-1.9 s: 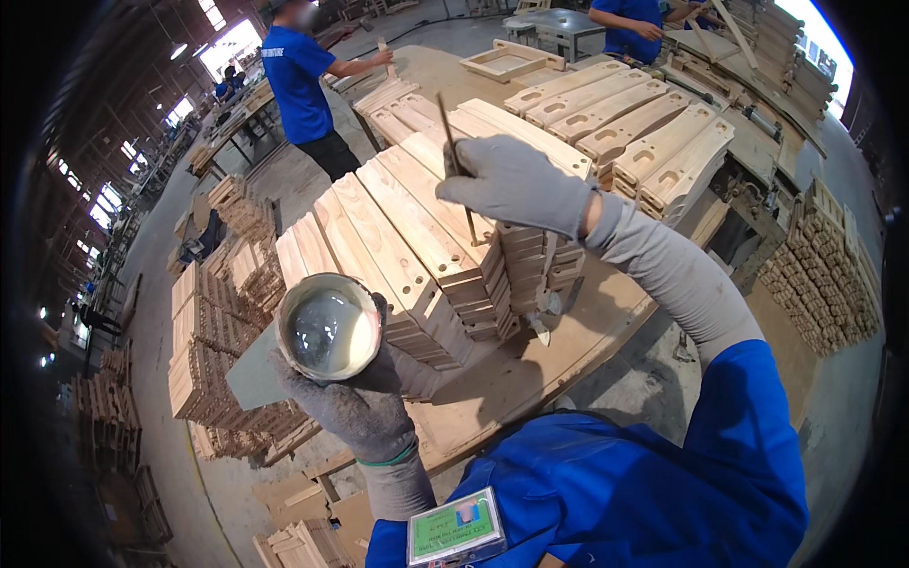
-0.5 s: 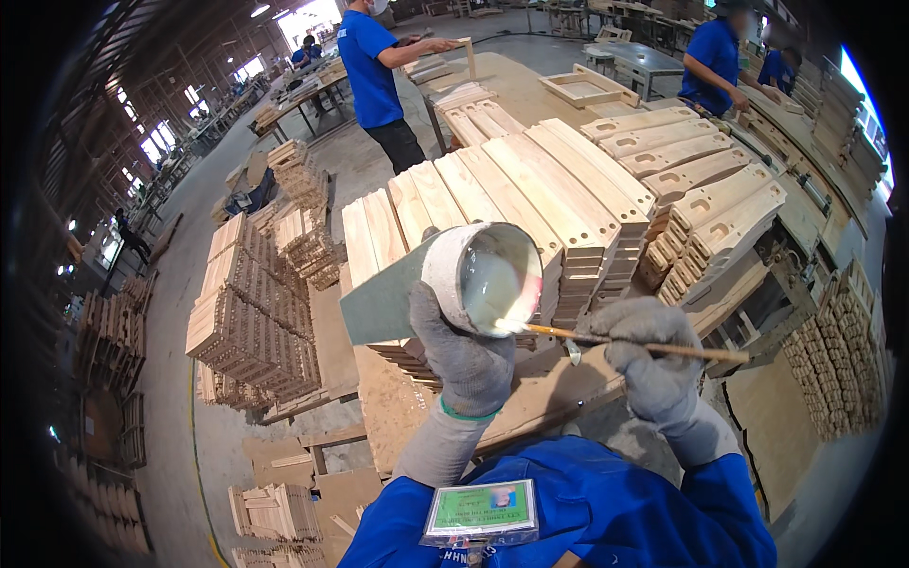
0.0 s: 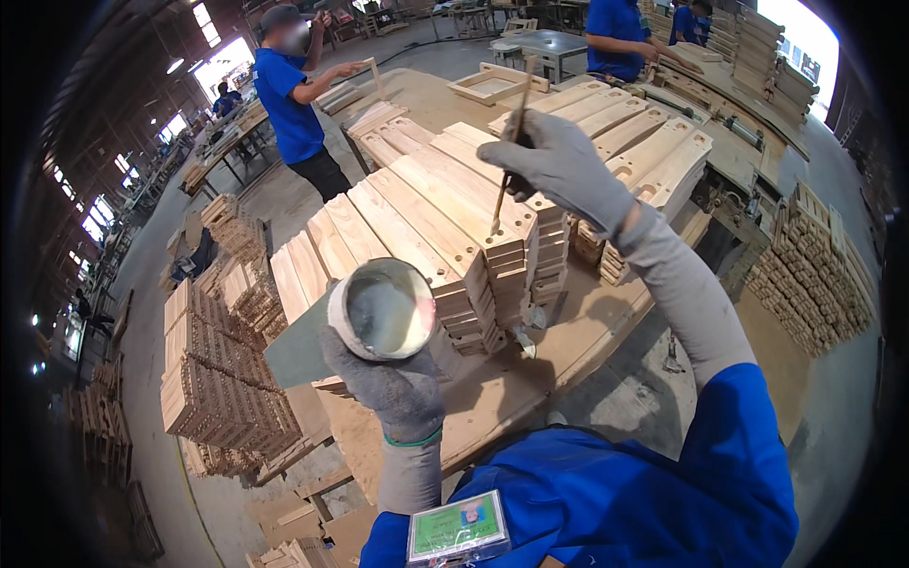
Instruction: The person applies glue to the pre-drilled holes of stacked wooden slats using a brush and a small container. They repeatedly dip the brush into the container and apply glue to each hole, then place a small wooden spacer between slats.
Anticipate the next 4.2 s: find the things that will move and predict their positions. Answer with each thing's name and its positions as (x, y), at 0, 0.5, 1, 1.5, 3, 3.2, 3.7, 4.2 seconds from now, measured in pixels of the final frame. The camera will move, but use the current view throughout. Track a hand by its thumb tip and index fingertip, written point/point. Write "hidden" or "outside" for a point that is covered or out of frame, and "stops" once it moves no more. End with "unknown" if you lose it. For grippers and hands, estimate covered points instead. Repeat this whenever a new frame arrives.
round glue cup: (382, 311) (362, 328) (363, 323) (374, 313) (392, 302) (388, 303) (391, 304) (405, 291)
thin wooden-handled brush: (513, 146) (491, 163) (493, 162) (489, 169) (517, 157) (532, 139) (520, 153) (531, 151)
flat grey-green scraper sheet: (298, 348) (283, 367) (281, 361) (289, 350) (311, 330) (306, 331) (308, 332) (318, 316)
left hand: (339, 324)/(338, 288) (401, 328)/(316, 320) (395, 332)/(306, 320) (341, 326)/(325, 298) (416, 309)/(366, 273) (359, 315)/(360, 273) (376, 308)/(363, 276) (402, 298)/(367, 269)
right hand: (488, 147)/(511, 164) (464, 179)/(494, 168) (475, 178)/(494, 172) (475, 185)/(489, 175) (501, 163)/(523, 161) (512, 150)/(530, 147) (503, 162)/(525, 157) (517, 155)/(531, 158)

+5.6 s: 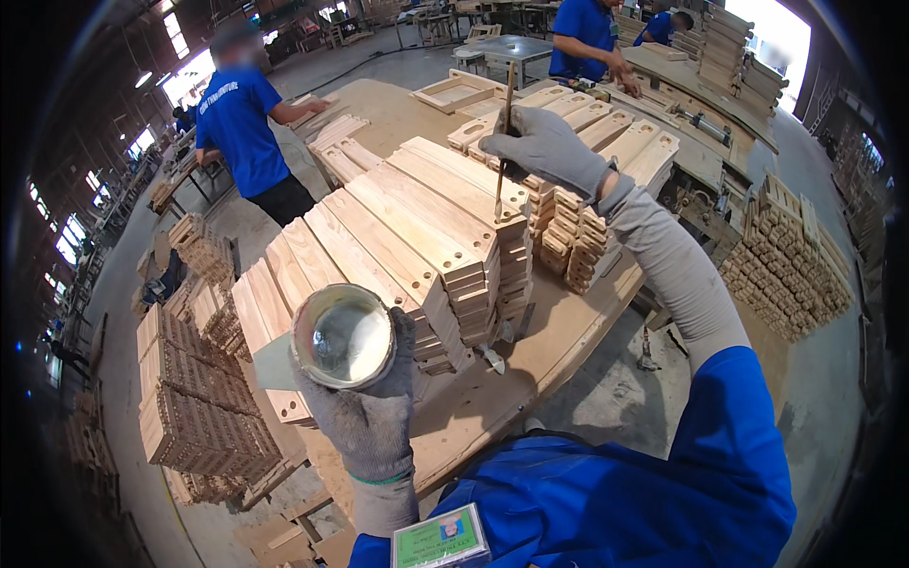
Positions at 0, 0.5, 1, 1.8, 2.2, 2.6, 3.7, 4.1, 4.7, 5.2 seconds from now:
round glue cup: (344, 337) (336, 340) (347, 335) (489, 254) (496, 251) (516, 242) (459, 295) (456, 294) (483, 261) (496, 292)
thin wooden-handled brush: (504, 141) (503, 148) (488, 156) (597, 187) (637, 257) (647, 255) (508, 132) (500, 139) (551, 146) (618, 242)
flat grey-green scraper sheet: (276, 364) (265, 365) (272, 368) (406, 289) (424, 313) (442, 298) (393, 344) (389, 341) (407, 304) (412, 324)
left hand: (359, 344)/(326, 308) (400, 340)/(315, 308) (415, 334)/(321, 303) (521, 287)/(431, 255) (533, 288)/(435, 274) (545, 275)/(465, 249) (471, 306)/(417, 286) (489, 300)/(422, 283) (514, 293)/(426, 265) (548, 318)/(437, 294)
right hand: (483, 141)/(507, 148) (488, 151)/(505, 153) (475, 166)/(494, 161) (578, 207)/(569, 190) (628, 278)/(629, 264) (637, 270)/(641, 250) (498, 140)/(509, 136) (497, 150)/(506, 146) (553, 132)/(551, 139) (614, 264)/(613, 246)

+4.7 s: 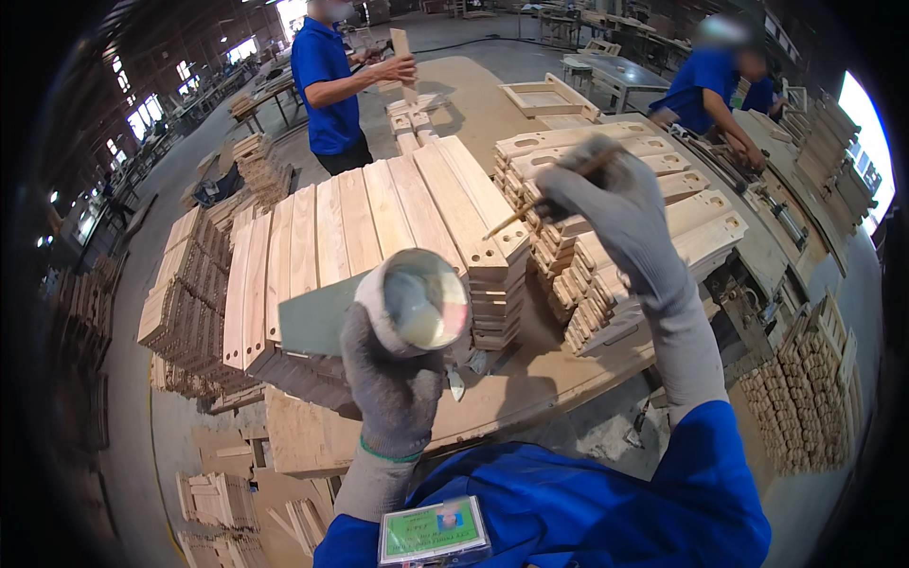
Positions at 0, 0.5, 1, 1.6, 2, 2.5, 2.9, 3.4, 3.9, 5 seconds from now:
round glue cup: (415, 302) (419, 338) (373, 475) (243, 476) (207, 454) (189, 433) (194, 419) (197, 420) (194, 416) (194, 408)
thin wooden-handled brush: (547, 196) (576, 344) (439, 452) (309, 447) (245, 436) (219, 418) (218, 406) (220, 404) (220, 400) (223, 393)
flat grey-green scraper sheet: (317, 318) (320, 337) (311, 446) (202, 463) (174, 440) (168, 421) (165, 407) (167, 410) (166, 407) (165, 398)
small whitish scrap piece: (454, 382) (454, 382) (454, 382) (452, 394) (428, 417) (384, 417) (255, 351) (247, 353) (257, 343) (297, 325)
left hand: (419, 353)/(366, 282) (460, 389)/(365, 315) (370, 465)/(379, 447) (248, 470)/(242, 444) (208, 451)/(207, 424) (178, 429)/(188, 407) (188, 417)/(196, 393) (199, 417)/(191, 399) (200, 416)/(191, 396) (204, 406)/(192, 386)
right hand: (550, 180)/(555, 187) (558, 367)/(566, 347) (423, 452)/(410, 438) (460, 395)/(454, 383) (434, 408)/(436, 394) (392, 419)/(393, 399) (256, 361)/(259, 335) (258, 360)/(248, 342) (259, 352)/(260, 333) (297, 333)/(305, 319)

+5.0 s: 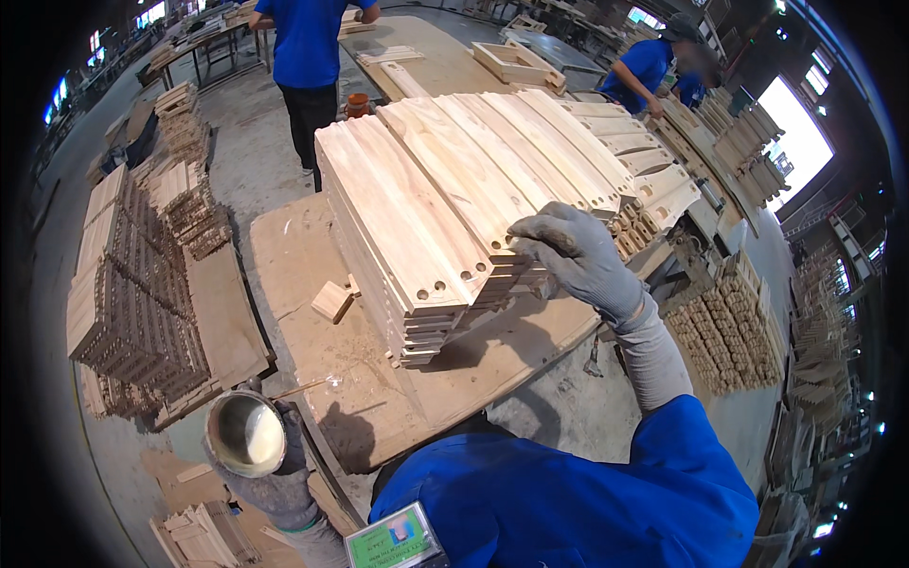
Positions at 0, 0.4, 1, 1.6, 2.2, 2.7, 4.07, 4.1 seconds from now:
round glue cup: (247, 435) (244, 432) (245, 428) (247, 427) (246, 426) (250, 420) (243, 417) (243, 417)
flat grey-green scraper sheet: (189, 439) (185, 434) (186, 431) (187, 428) (187, 427) (190, 420) (184, 415) (184, 415)
small whitish scrap piece: (514, 240) (540, 223) hidden hidden hidden hidden hidden hidden
left hand: (266, 423)/(230, 399) (265, 427)/(226, 396) (240, 426)/(232, 390) (271, 421)/(234, 390) (254, 423)/(236, 389) (274, 408)/(239, 383) (275, 396)/(236, 376) (273, 397)/(235, 377)
right hand: (527, 246)/(519, 233) (554, 228)/(545, 217) (578, 214)/(570, 204) (593, 208)/(585, 202) (611, 196)/(601, 192) (616, 198)/(609, 196) (636, 183)/(632, 180) (637, 181)/(634, 179)

